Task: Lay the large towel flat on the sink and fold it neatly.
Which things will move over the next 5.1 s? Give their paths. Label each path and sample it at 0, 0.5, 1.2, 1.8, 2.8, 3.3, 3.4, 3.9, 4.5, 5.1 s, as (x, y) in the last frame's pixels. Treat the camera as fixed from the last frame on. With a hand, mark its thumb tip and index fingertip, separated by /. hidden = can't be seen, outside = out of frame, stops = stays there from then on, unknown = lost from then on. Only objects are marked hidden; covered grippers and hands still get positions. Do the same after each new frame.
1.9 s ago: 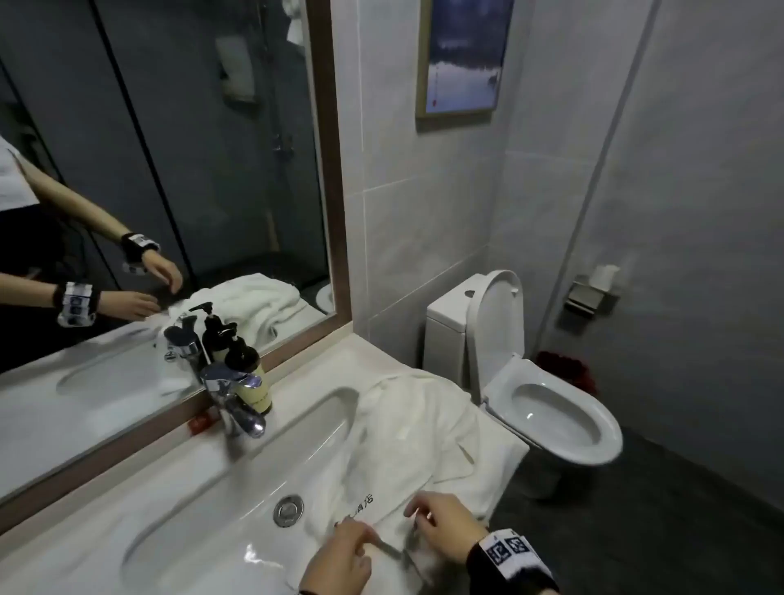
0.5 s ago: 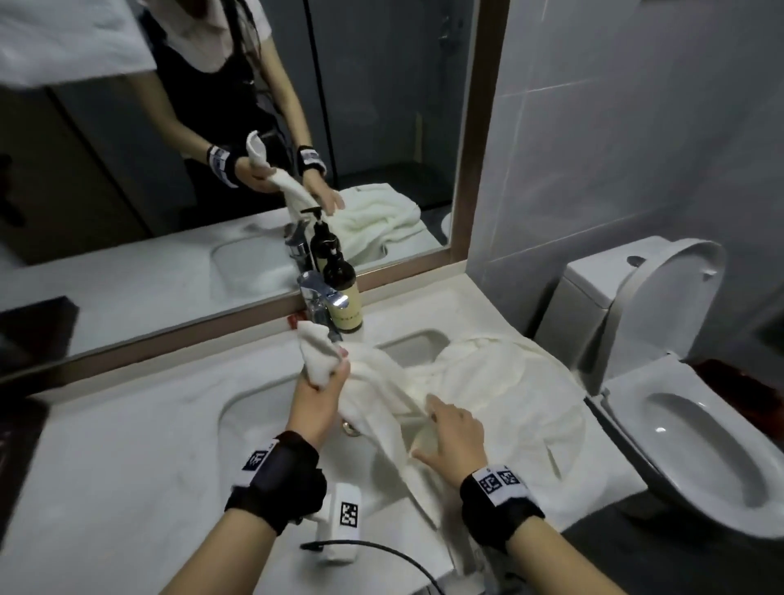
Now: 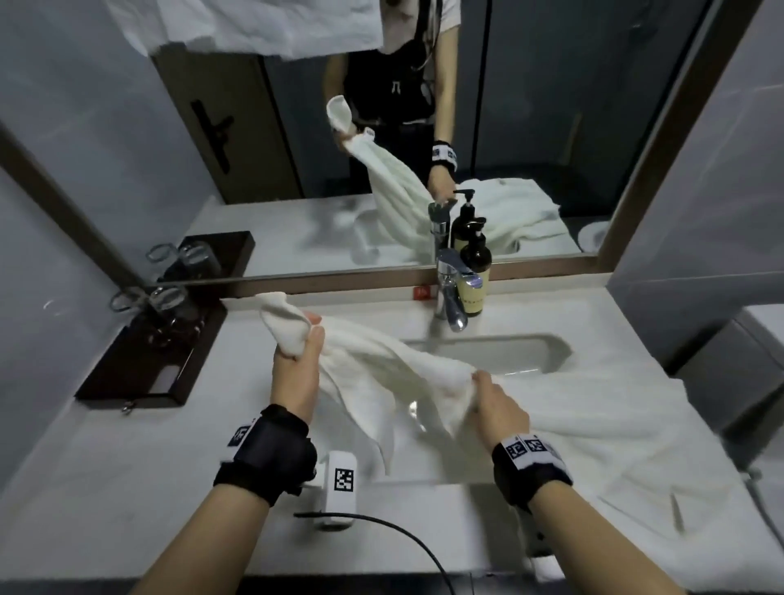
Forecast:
white towel with red logo: (374, 374) (239, 405) (208, 424) (220, 432) (225, 439) (204, 467) (204, 476) (191, 494) (195, 492) (201, 494)
left hand: (319, 328)/(323, 318) (253, 388)/(252, 376) (163, 406)/(153, 388) (172, 450)/(137, 419) (160, 511)/(124, 480) (135, 518)/(123, 482) (109, 527)/(96, 492) (96, 549)/(113, 518) (104, 553)/(80, 511) (151, 493)/(158, 446)
right hand: (475, 399)/(474, 379) (242, 351)/(227, 336) (266, 392)/(270, 375) (267, 494)/(300, 422) (318, 453)/(329, 448) (364, 448)/(363, 484) (393, 473)/(399, 497) (393, 523)/(421, 516) (334, 542)/(362, 502) (309, 474)/(328, 434)

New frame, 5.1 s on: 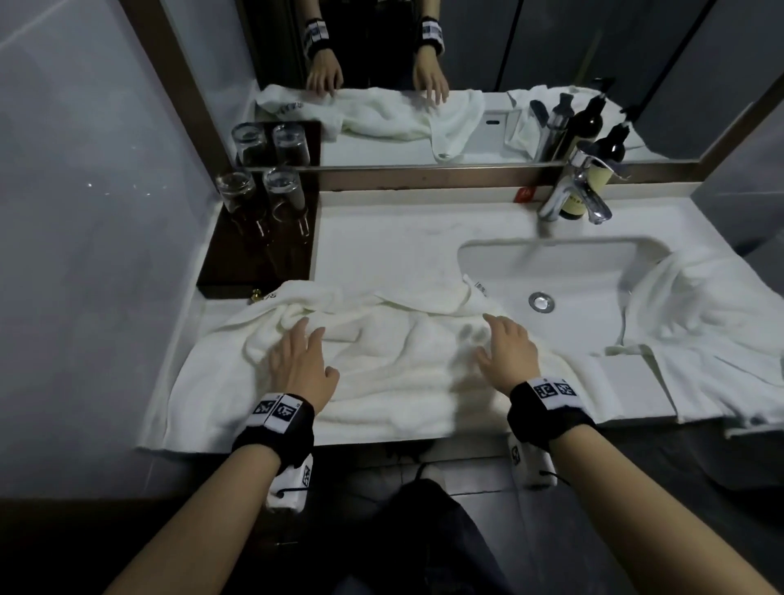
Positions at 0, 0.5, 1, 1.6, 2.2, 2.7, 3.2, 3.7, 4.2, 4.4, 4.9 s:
white towel with red logo: (386, 366) (388, 358) (387, 332) (359, 322) (359, 330) (331, 330) (308, 307) (300, 316) (304, 308) (297, 310) (291, 317)
left hand: (327, 368)/(320, 328) (299, 301)/(298, 285) (261, 260)/(226, 216) (403, 352)/(399, 311) (394, 375)/(388, 369) (359, 402)/(351, 364) (235, 429)/(233, 407) (206, 420)/(200, 403) (212, 413)/(199, 404) (198, 399)/(161, 364) (190, 381)/(188, 375)
right hand: (481, 348)/(489, 315) (467, 299)/(462, 296) (489, 260)/(496, 236) (547, 350)/(552, 325) (565, 380)/(584, 381) (439, 300)/(450, 271) (236, 357)/(233, 322) (249, 376)/(257, 379) (262, 354)/(278, 368) (205, 353)/(204, 360) (222, 400)/(198, 388)

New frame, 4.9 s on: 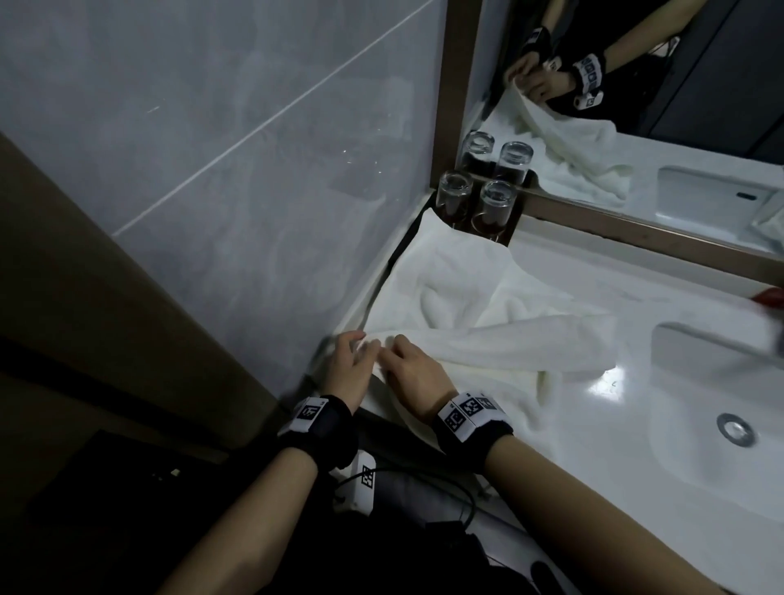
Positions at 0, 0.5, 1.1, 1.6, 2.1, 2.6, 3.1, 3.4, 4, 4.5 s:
white towel with red logo: (472, 325) (474, 341) (525, 348) (611, 380) (584, 398) (572, 393) (561, 386) (553, 380) (552, 363) (531, 342)
left hand: (369, 342)/(366, 335) (346, 341)/(362, 338) (431, 358)/(432, 364) (513, 369)/(547, 379) (438, 423)/(462, 433) (468, 352)/(465, 350) (509, 294)/(503, 283) (513, 293)/(513, 267) (530, 266)/(534, 267) (514, 245)/(525, 253)
right hand: (387, 370)/(372, 350) (514, 418)/(505, 396) (632, 453)/(634, 437) (755, 537)/(780, 532) (683, 535)/(664, 494) (682, 408)/(679, 407) (666, 354)/(665, 344) (652, 330)/(633, 321) (569, 281)/(565, 276) (526, 254)/(541, 258)

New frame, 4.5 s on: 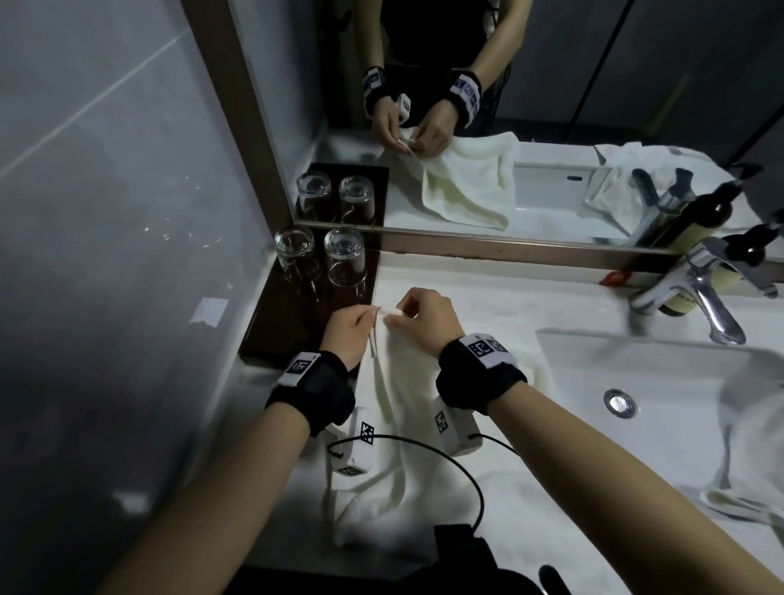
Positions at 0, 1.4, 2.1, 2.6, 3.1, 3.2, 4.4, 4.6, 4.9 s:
white towel with red logo: (414, 417) (441, 397) (444, 395) (448, 397) (451, 424) (452, 417) (437, 422) (435, 423) (430, 425)
left hand: (370, 309)/(385, 312) (339, 280)/(337, 283) (356, 310)/(357, 297) (373, 463)/(359, 427) (341, 456)/(334, 448) (338, 463)/(330, 457) (280, 530)/(267, 528) stops
right hand: (384, 317)/(400, 318) (531, 291)/(536, 292) (484, 341)/(477, 313) (395, 392)/(377, 375) (390, 331)/(356, 309) (387, 329)/(333, 309) (348, 310)/(350, 308) (340, 326)/(331, 315) (345, 377)/(320, 363)

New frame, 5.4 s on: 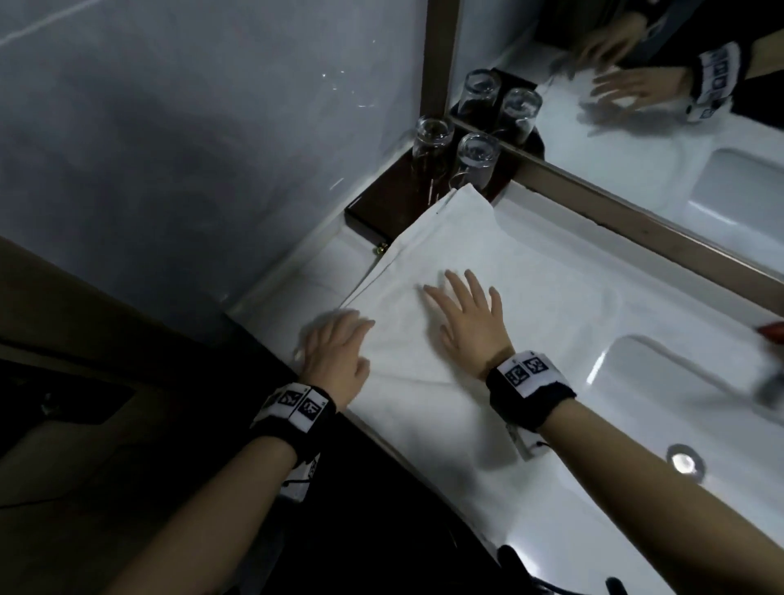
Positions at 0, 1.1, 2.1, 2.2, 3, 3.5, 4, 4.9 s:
white towel with red logo: (466, 350) (446, 345) (468, 325) (476, 321) (508, 285) (499, 290) (496, 294) (489, 312)
left hand: (364, 360)/(371, 320) (366, 446)/(406, 396) (370, 280)/(367, 272) (384, 259)/(385, 249) (454, 182)/(447, 181) (459, 202)/(444, 190) (446, 221)/(441, 210) (412, 290)/(409, 283)
right hand: (445, 326)/(429, 283) (419, 492)/(449, 431) (569, 439)/(560, 443) (597, 422)/(586, 421) (649, 306)/(650, 305) (598, 308)/(627, 312) (600, 343)/(606, 348) (411, 361)/(463, 322)

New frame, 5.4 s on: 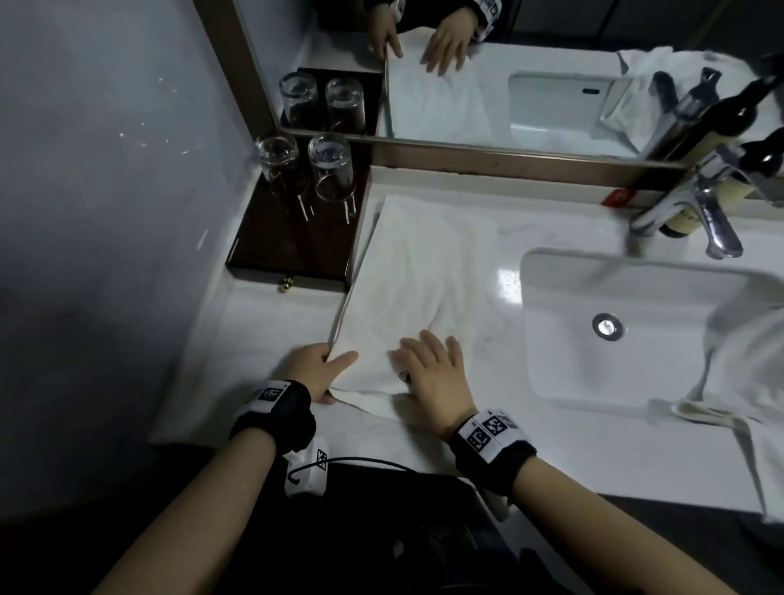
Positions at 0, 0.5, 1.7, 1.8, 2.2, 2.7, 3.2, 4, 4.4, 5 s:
white towel with red logo: (414, 307) (413, 329) (428, 324) (430, 325) (436, 324) (428, 320) (428, 323) (436, 318) (440, 316) (443, 325)
left hand: (354, 350)/(344, 367) (367, 385)/(353, 406) (426, 358)/(407, 304) (427, 360)/(411, 309) (418, 322)/(415, 287) (421, 240)/(425, 216) (402, 228)/(399, 222) (427, 284)/(435, 241) (427, 352)/(444, 333) (407, 433)/(413, 415)
right hand: (403, 399)/(398, 362) (482, 422)/(472, 387) (436, 367)/(436, 317) (438, 369)/(447, 319) (474, 320)/(469, 300) (484, 233)/(479, 208) (471, 232)/(481, 228) (472, 284)/(470, 253) (475, 378)/(472, 373) (487, 429)/(473, 423)

